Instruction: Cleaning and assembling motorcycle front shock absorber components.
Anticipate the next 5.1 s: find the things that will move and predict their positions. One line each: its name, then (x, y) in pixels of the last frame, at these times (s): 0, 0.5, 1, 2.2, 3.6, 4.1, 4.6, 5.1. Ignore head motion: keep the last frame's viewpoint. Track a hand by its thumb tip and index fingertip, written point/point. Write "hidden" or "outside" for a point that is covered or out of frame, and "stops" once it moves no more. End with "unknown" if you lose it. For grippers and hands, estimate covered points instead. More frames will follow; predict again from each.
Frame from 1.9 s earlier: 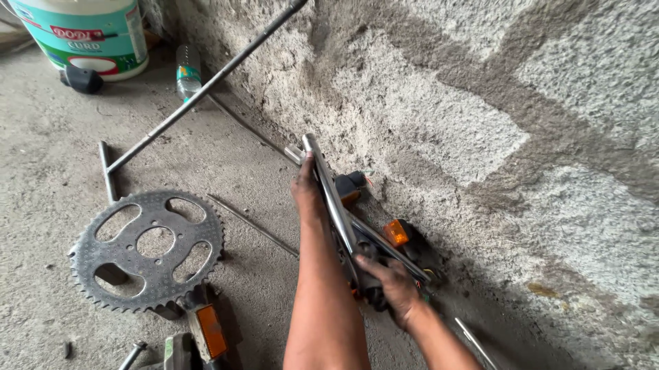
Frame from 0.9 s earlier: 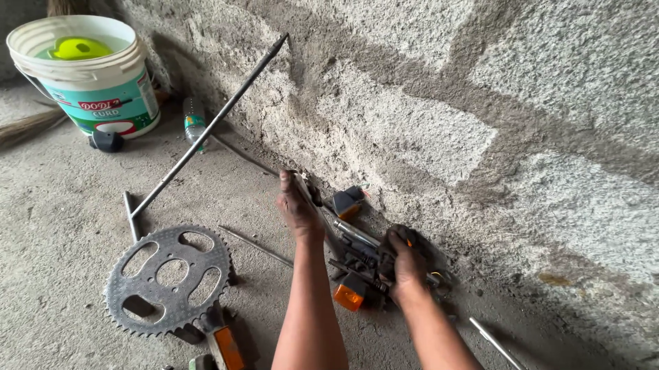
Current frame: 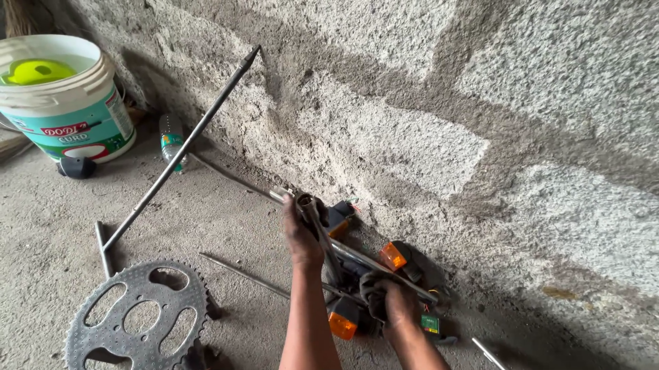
chrome fork tube: (322, 242) (311, 242) (311, 234) (286, 251) (373, 276) (348, 252) (304, 245) (288, 255)
chrome fork tube: (383, 271) (383, 271) (383, 271) (383, 271) (382, 267) (388, 268) (376, 264) (362, 228)
dark cleaning rag: (375, 293) (384, 295) (352, 275) (408, 307) (425, 324) (420, 323) (419, 361) (419, 361)
left hand: (285, 198)/(311, 209) (307, 205)/(309, 223) (306, 198)/(310, 219) (256, 240)/(267, 249) (366, 256)/(349, 265) (330, 224)/(327, 243) (276, 202)/(280, 205) (242, 208)/(270, 224)
right hand: (378, 284)/(371, 278) (378, 277)/(384, 267) (334, 281)/(345, 267) (412, 286)/(409, 286) (433, 301)/(427, 305) (425, 296)/(428, 317) (399, 289)/(405, 275) (375, 257)/(387, 270)

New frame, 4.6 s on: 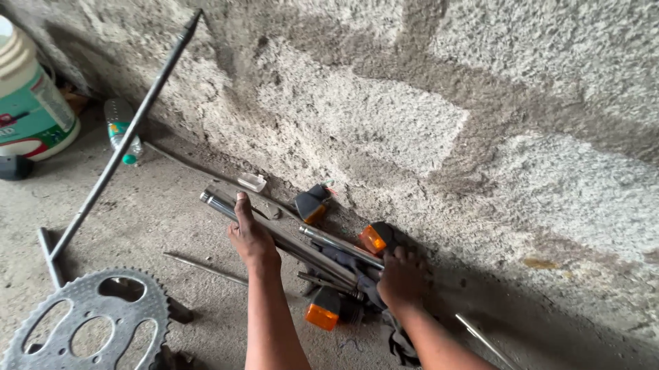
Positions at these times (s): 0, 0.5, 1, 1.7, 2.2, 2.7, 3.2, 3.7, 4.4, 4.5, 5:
chrome fork tube: (278, 239) (260, 253) (258, 260) (280, 271) (272, 259) (271, 258) (256, 261) (264, 250) (283, 255) stops
chrome fork tube: (355, 252) (333, 224) (302, 261) (355, 329) (340, 292) (238, 221) (240, 260) (255, 266) (282, 263) (280, 265) (275, 264)
left hand: (241, 197)/(248, 198) (202, 207)/(237, 220) (239, 204)/(252, 215) (281, 214)/(280, 212) (289, 214)/(282, 204) (213, 220)/(248, 207) (208, 234)/(229, 209) (161, 261)/(203, 215) (183, 269)/(193, 240) (180, 265)/(190, 241) (188, 263)/(187, 237)
right hand: (382, 273)/(387, 258) (355, 244)/(368, 255) (334, 280)/(341, 285) (322, 263)/(335, 242) (320, 269)/(324, 254) (293, 229)/(316, 236) (306, 262)/(332, 233) (343, 234)/(345, 237) (373, 219)/(362, 205) (366, 220)/(361, 206) (370, 217)/(355, 201)

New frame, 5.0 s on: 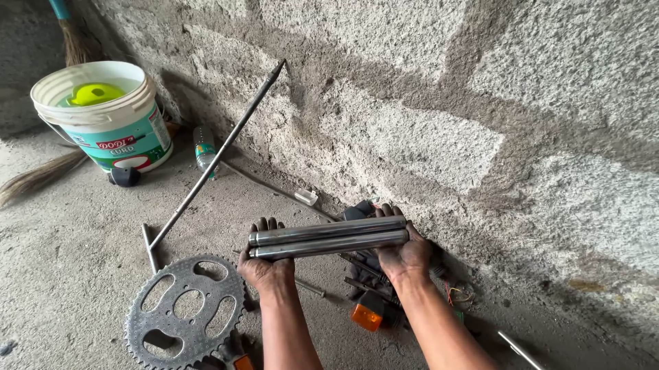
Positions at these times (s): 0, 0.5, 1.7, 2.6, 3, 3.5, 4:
chrome fork tube: (329, 245) (327, 250) (325, 239) (317, 247) (314, 254) (322, 256) (336, 249)
chrome fork tube: (328, 230) (327, 240) (325, 223) (305, 231) (268, 292) (202, 321) (187, 247)
left hand: (252, 245)/(252, 224) (221, 255)/(247, 230) (223, 242)/(247, 215) (264, 254)/(265, 238) (261, 248)/(270, 248) (262, 261)/(266, 263) (250, 257)/(258, 254)
right hand: (406, 219)/(393, 205) (408, 221)/(402, 222) (400, 215)/(390, 205) (357, 210)/(336, 208) (344, 219)/(306, 226) (347, 210)/(327, 226) (381, 212)/(364, 190)

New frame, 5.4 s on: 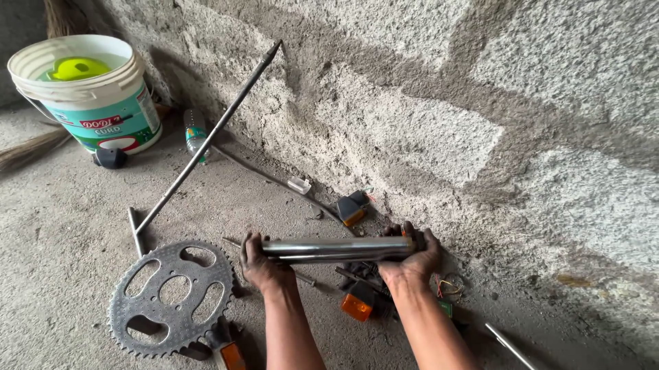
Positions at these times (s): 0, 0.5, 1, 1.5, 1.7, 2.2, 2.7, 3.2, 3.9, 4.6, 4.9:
chrome fork tube: (338, 255) (336, 243) (335, 240) (341, 244) (338, 235) (343, 239) (340, 237) (340, 238) stops
chrome fork tube: (338, 246) (329, 227) (333, 224) (334, 222) (335, 221) (336, 221) (338, 221) (337, 222) (337, 224) (339, 227) (338, 232)
left hand: (253, 238)/(249, 237) (243, 224)/(248, 210) (226, 236)/(250, 203) (227, 244)/(252, 230) (227, 233)/(252, 202) (227, 236)/(254, 223) (254, 222)/(255, 206) (254, 224)/(254, 207) (222, 233)/(253, 205) (229, 233)/(254, 215) (222, 240)/(245, 216)
right hand: (426, 233)/(410, 226) (415, 219)/(404, 210) (418, 223)/(405, 209) (428, 225)/(414, 225) (413, 220)/(406, 213) (429, 222)/(415, 221) (414, 217)/(408, 202) (415, 218)/(408, 202) (416, 221)/(409, 211) (420, 220)/(411, 211) (424, 224)/(410, 213)

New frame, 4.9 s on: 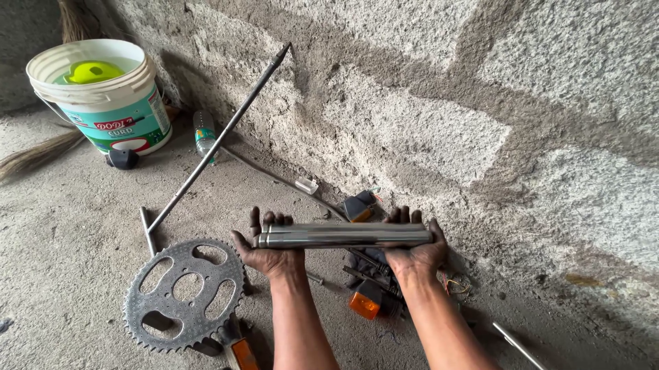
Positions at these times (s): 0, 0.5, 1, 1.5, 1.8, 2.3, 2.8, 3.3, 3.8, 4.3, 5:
chrome fork tube: (345, 239) (349, 234) (345, 235) (343, 230) (345, 228) (344, 227) (346, 227) (345, 226) (343, 220) (344, 220) (346, 231)
chrome fork tube: (345, 229) (346, 228) (346, 226) (343, 215) (343, 214) (342, 210) (344, 211) (343, 209) (340, 205) (341, 206) (346, 220)
left hand: (232, 236)/(255, 213) (236, 235)/(259, 214) (230, 237)/(256, 207) (232, 227)/(262, 194) (261, 219)/(263, 199) (256, 215)/(253, 193) (261, 212)/(251, 190) (256, 212)/(255, 189) (254, 206)/(254, 186) (256, 204)/(258, 187) (243, 225)/(258, 215)
right hand: (430, 223)/(417, 212) (427, 223)/(419, 215) (428, 220)/(411, 205) (420, 214)/(409, 193) (422, 206)/(412, 190) (426, 197)/(419, 177) (427, 206)/(417, 183) (429, 205)/(415, 186) (430, 203)/(411, 185) (426, 205)/(412, 185) (424, 212)/(420, 206)

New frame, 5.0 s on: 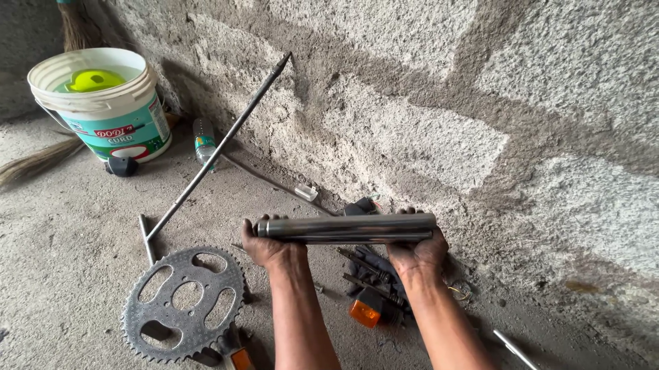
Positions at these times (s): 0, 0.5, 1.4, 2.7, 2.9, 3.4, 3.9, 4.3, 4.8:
chrome fork tube: (346, 236) (345, 231) (347, 234) (347, 237) (348, 240) (346, 238) (352, 238) (353, 233) (399, 223)
chrome fork tube: (346, 225) (341, 216) (344, 219) (345, 218) (345, 223) (344, 228) (349, 223) (353, 218) (396, 205)
left hand: (243, 230)/(257, 220) (230, 227)/(253, 193) (238, 228)/(260, 199) (236, 232)/(261, 213) (240, 236)/(262, 221) (233, 240)/(260, 217) (263, 234)/(268, 217) (275, 236)/(283, 225) (325, 245)/(338, 250)
right hand: (424, 217)/(419, 211) (427, 215)/(411, 192) (430, 216)/(415, 196) (425, 216)/(411, 199) (425, 216)/(413, 205) (437, 225)/(414, 210) (432, 218)/(421, 199) (408, 200)/(419, 195) (417, 189)/(421, 165)

